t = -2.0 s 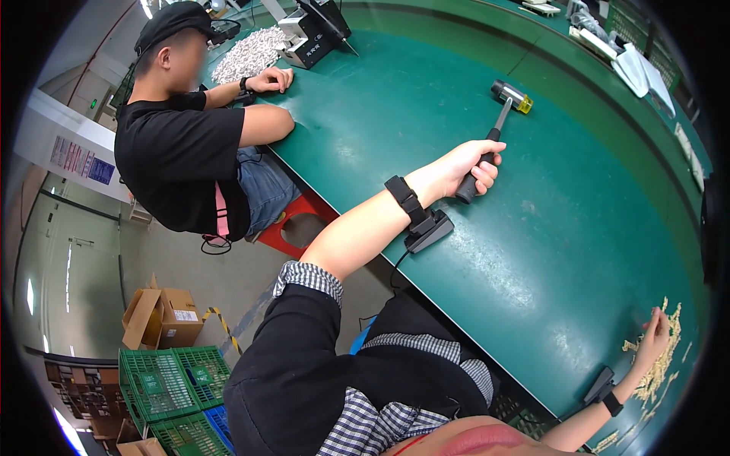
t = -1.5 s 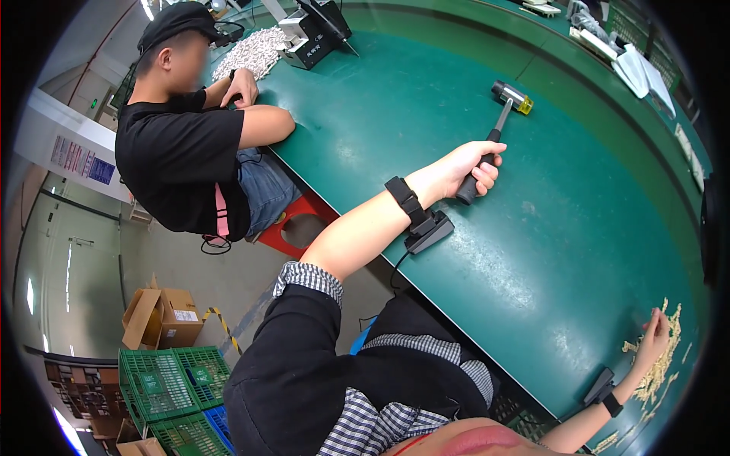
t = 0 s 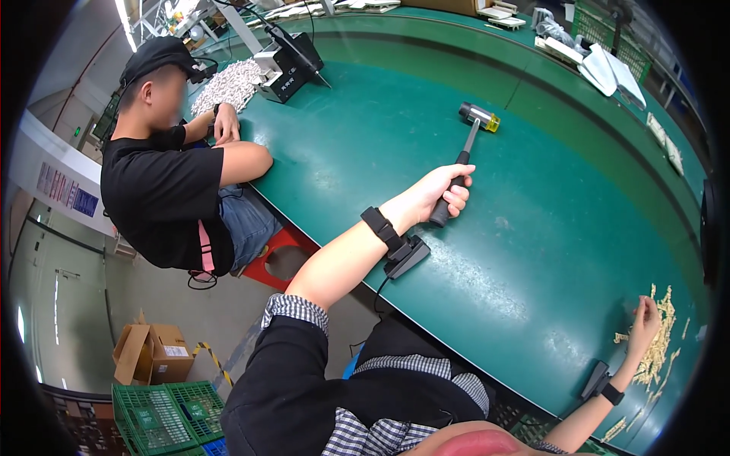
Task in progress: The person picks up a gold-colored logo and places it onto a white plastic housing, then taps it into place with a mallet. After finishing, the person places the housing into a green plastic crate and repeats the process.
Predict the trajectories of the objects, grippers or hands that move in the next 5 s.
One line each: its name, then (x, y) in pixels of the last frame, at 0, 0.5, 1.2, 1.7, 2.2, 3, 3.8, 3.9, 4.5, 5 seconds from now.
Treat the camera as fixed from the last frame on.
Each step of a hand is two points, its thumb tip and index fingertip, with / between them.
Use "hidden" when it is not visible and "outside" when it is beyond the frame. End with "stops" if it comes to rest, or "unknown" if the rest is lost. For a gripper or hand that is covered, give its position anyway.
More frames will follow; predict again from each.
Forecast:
mallet with yellow and black head: (468, 146) (464, 142) (328, 188) (349, 148) (420, 115) (461, 173) (451, 151) (452, 151) (444, 135) (420, 124)
left hand: (471, 167)/(466, 182) (464, 159)/(460, 173) (403, 131)/(412, 156) (424, 130)/(429, 157) (468, 153)/(458, 182) (485, 181)/(477, 198) (482, 186)/(476, 195) (483, 190)/(479, 195) (480, 180)/(477, 184) (476, 171)/(475, 175)

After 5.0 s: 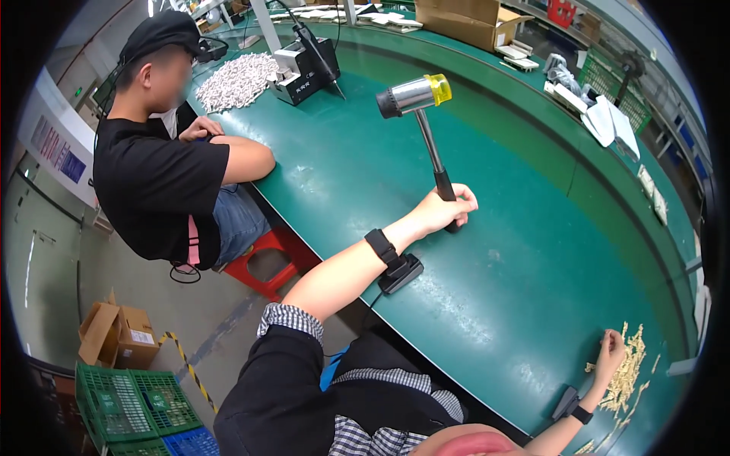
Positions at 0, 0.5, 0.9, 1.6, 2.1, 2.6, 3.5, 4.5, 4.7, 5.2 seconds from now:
mallet with yellow and black head: (432, 153) (446, 163) (411, 257) (496, 157) (455, 172) stops
left hand: (476, 204)/(475, 208) (490, 225)/(491, 229) (486, 208)/(487, 209) (478, 194)/(468, 193) (463, 196)/(454, 203) (470, 193)/(463, 199) stops
right hand: (608, 334)/(605, 334) (607, 334)/(606, 332) (607, 332)/(606, 331) (613, 326)/(612, 326) (604, 336)/(602, 338) (620, 341)/(621, 339) (622, 351)/(629, 349) (627, 341)/(627, 338) (625, 340)/(626, 338) (623, 340)/(621, 339)

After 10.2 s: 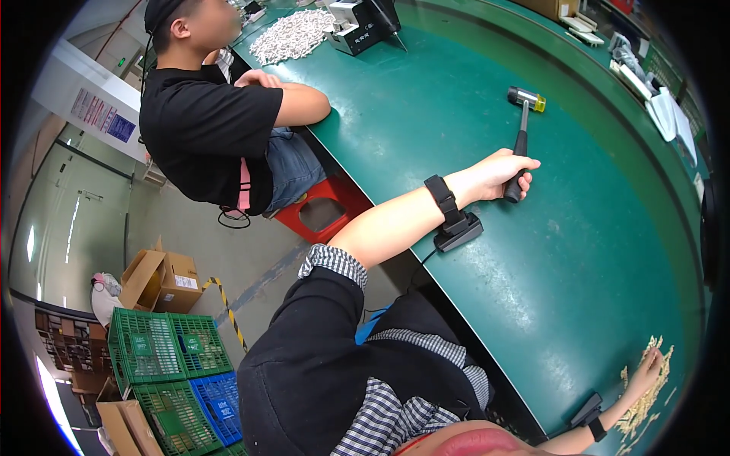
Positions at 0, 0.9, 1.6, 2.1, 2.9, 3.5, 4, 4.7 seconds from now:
mallet with yellow and black head: (522, 130) hidden (523, 130) (520, 130) (532, 133) (524, 130) (524, 131) (472, 63)

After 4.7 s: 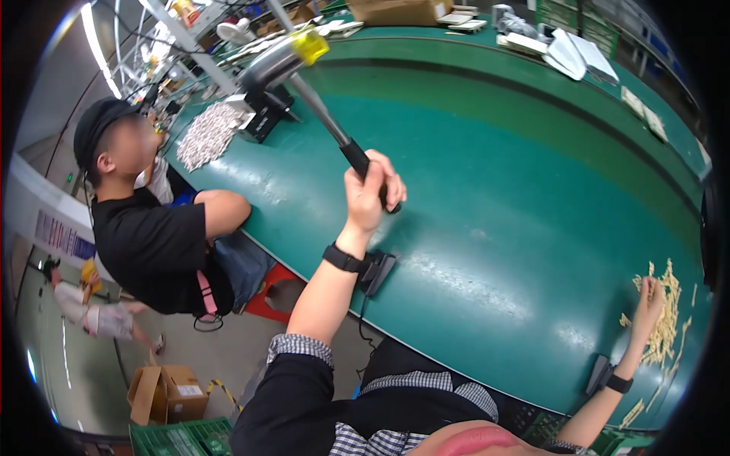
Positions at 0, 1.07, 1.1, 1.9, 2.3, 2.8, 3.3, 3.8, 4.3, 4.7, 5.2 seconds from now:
mallet with yellow and black head: (332, 125) (387, 131) (390, 129) (324, 165) (331, 261) (377, 142) (403, 145) (418, 157) stops
left hand: (371, 158)/(385, 176) (430, 172)/(422, 185) (429, 171)/(420, 181) (396, 159)/(399, 156) (384, 166)/(389, 171) (418, 170)/(416, 177) (436, 181)/(419, 182) (438, 184)/(423, 190) stops

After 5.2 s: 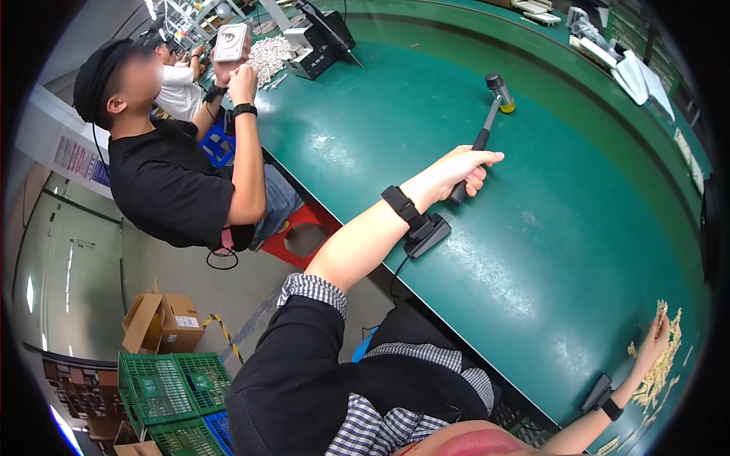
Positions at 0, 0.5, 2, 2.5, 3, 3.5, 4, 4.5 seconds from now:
left hand: (500, 154)/(485, 161) (500, 155)/(485, 161) (507, 166)/(496, 170) (506, 165)/(495, 170) (507, 166)/(496, 170) (506, 166)/(495, 171) (505, 171)/(488, 168) (481, 162)/(474, 152)

